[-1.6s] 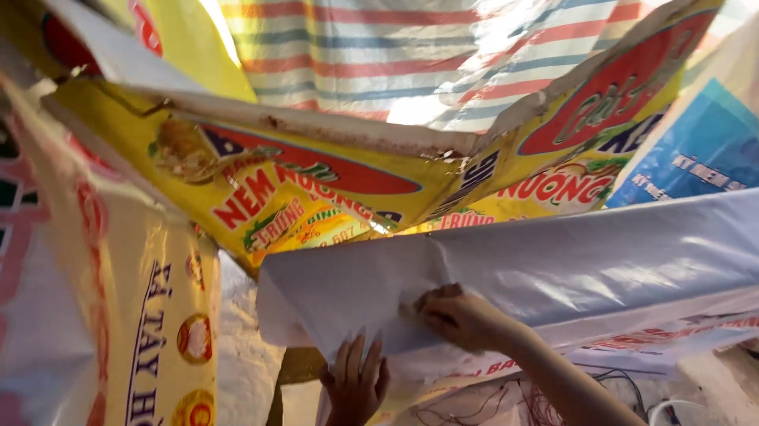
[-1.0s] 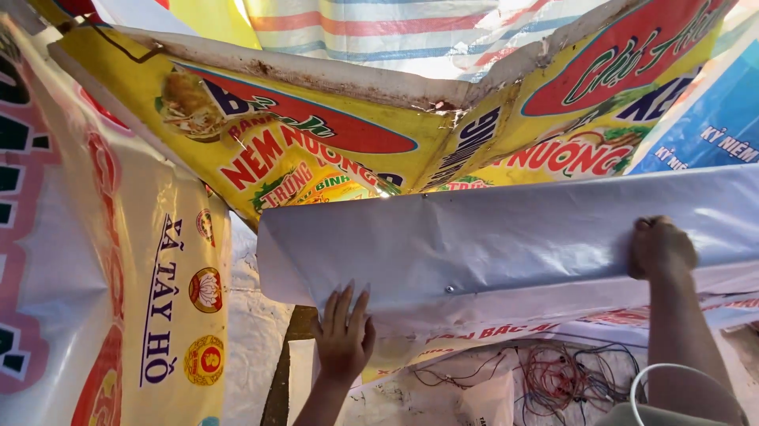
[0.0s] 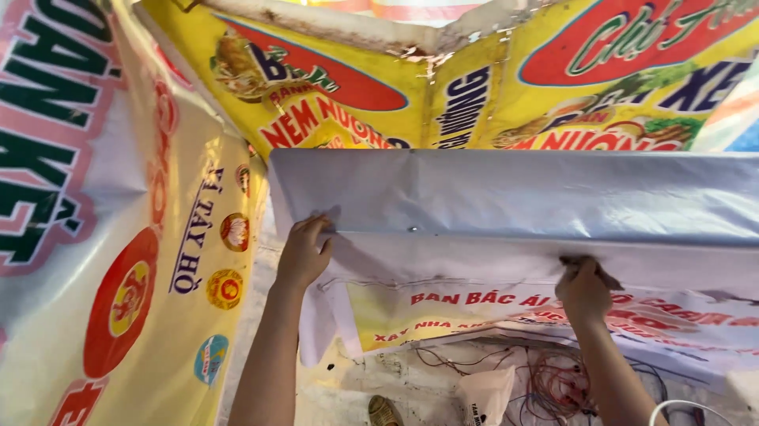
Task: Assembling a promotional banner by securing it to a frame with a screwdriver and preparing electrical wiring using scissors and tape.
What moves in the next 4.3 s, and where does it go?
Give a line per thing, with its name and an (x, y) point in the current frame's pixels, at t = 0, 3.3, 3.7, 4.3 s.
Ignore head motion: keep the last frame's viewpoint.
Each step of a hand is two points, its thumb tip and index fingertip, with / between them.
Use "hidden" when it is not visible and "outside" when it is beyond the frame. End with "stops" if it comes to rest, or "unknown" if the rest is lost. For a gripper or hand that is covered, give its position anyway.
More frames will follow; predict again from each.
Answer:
grey-brown cleaning rag: (589, 271) outside outside outside
right hand: (565, 272)/(575, 270) outside outside outside

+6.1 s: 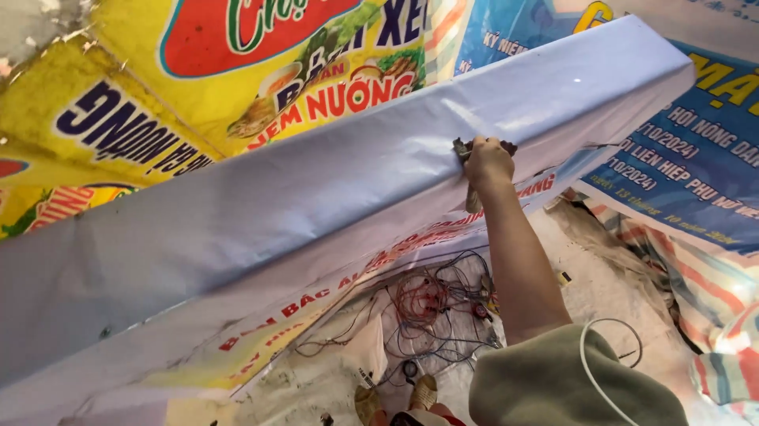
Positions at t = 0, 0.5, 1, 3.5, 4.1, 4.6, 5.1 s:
grey-brown cleaning rag: (472, 156) (480, 174) (473, 150) (568, 107) (563, 97) (545, 110) (491, 158)
right hand: (468, 162)/(476, 151) (477, 177)/(485, 165) (474, 161)/(476, 145) (566, 115)/(557, 113) (565, 105)/(556, 100) (544, 111)/(541, 97) (497, 162)/(497, 150)

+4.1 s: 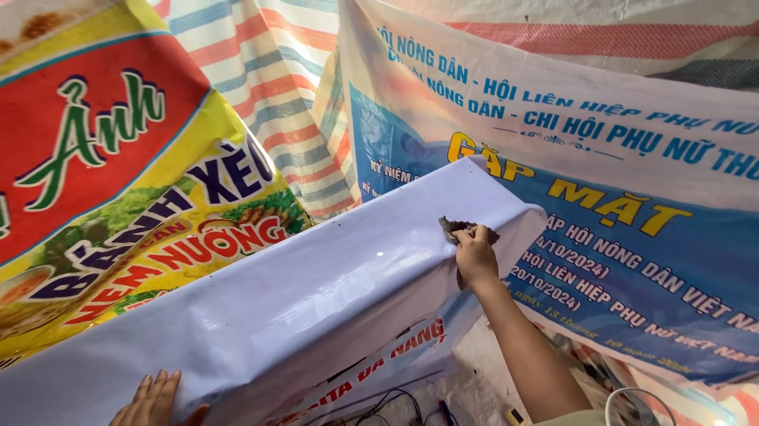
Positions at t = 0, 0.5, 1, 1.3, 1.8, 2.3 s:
grey-brown cleaning rag: (460, 231) (444, 244) (396, 294) (417, 279) (393, 313) (425, 269)
left hand: (205, 409)/(175, 376) (291, 353)/(274, 322) (308, 327)/(289, 306) (316, 329)/(299, 310) (331, 300)/(311, 299) (350, 372)/(347, 354)
right hand: (461, 241)/(455, 233) (442, 246)/(439, 230) (403, 299)/(403, 285) (420, 281)/(418, 271) (404, 297)/(403, 296) (432, 264)/(435, 272)

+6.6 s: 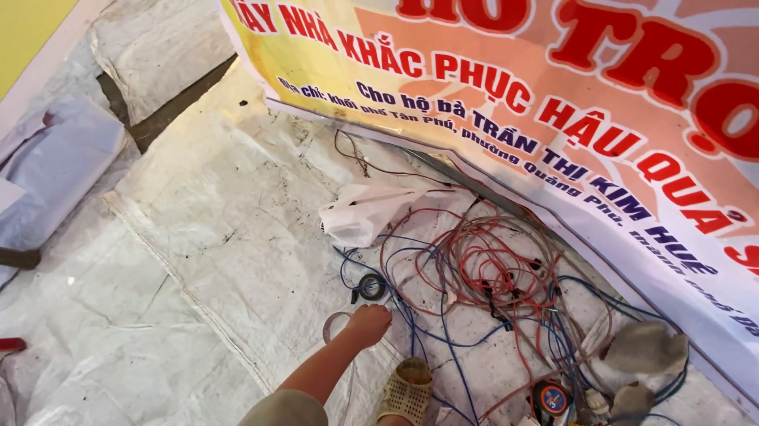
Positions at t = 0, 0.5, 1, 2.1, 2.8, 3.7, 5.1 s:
scissors with yellow and red handles: hidden hidden hidden (575, 419) outside (576, 421) outside
red wire bundle with white lamp sockets: (498, 263) (498, 263) (498, 263) (498, 263) (498, 263) (492, 267) (460, 263)
left hand: (389, 323)/(385, 321) (395, 324)/(393, 320) (409, 311)/(406, 309) (458, 320)/(468, 300) (464, 307)/(474, 289) (444, 239)/(451, 239) (408, 305)/(404, 295)

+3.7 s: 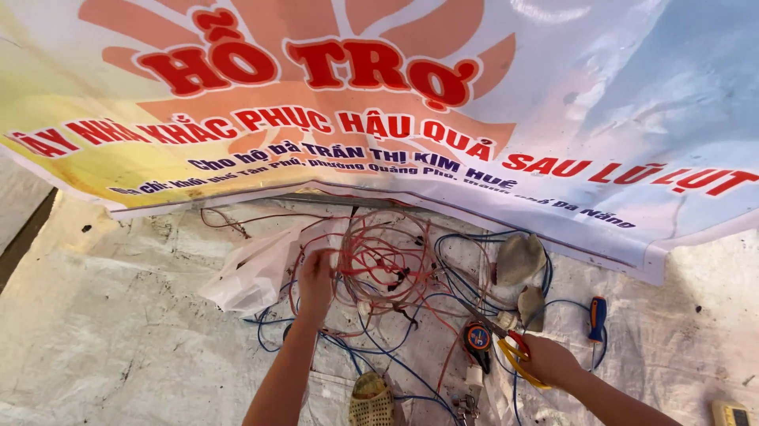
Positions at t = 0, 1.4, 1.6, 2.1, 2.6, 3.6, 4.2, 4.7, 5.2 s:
scissors with yellow and red handles: (506, 341) (513, 343) (512, 343) (516, 342) (507, 303) (498, 272) (516, 263) (504, 250) (491, 275)
red wire bundle with white lamp sockets: (379, 258) (362, 267) (359, 266) (358, 268) (387, 267) (393, 279) (409, 272) (402, 273) (374, 280)
left hand: (326, 257)/(333, 253) (336, 329)/(327, 321) (337, 316)/(323, 318) (283, 288)/(290, 292) (428, 325)/(431, 310) (332, 302)/(332, 297) (343, 273)/(333, 268) (329, 280)/(325, 276) (270, 285)/(251, 269)
right hand: (521, 361)/(527, 354) (526, 361)/(531, 353) (526, 362)/(533, 354) (529, 360)/(536, 355) (485, 309)/(483, 317) (492, 315)/(481, 298) (498, 280)/(496, 277) (489, 267)/(487, 264) (473, 306)/(477, 299)

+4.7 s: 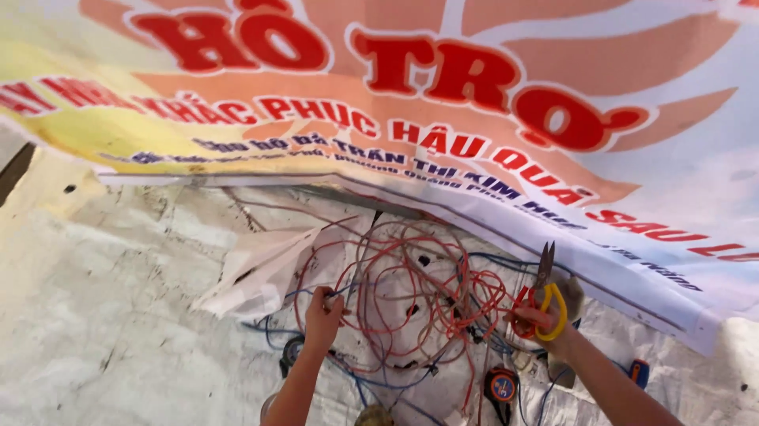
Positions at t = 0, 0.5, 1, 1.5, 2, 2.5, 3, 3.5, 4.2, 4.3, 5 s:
scissors with yellow and red handles: (541, 296) (527, 329) (558, 330) (636, 325) (568, 330) (449, 328) (397, 288) (538, 269) (498, 319) (481, 338) (535, 363)
red wire bundle with white lamp sockets: (421, 302) (392, 322) (390, 382) (415, 398) (387, 387) outside outside outside (356, 405) (358, 400) (329, 368)
left hand: (340, 300)/(335, 293) (276, 319)/(256, 293) (147, 297)/(129, 259) unknown
right hand: (521, 312)/(517, 306) (501, 361)/(505, 351) (532, 357)/(527, 339) (596, 333)/(595, 337) (546, 352)/(553, 347) (414, 365)/(430, 322) (349, 322)/(365, 289) (456, 273)/(457, 262) (444, 344)/(471, 335) (443, 360)/(469, 354) (547, 391)/(565, 386)

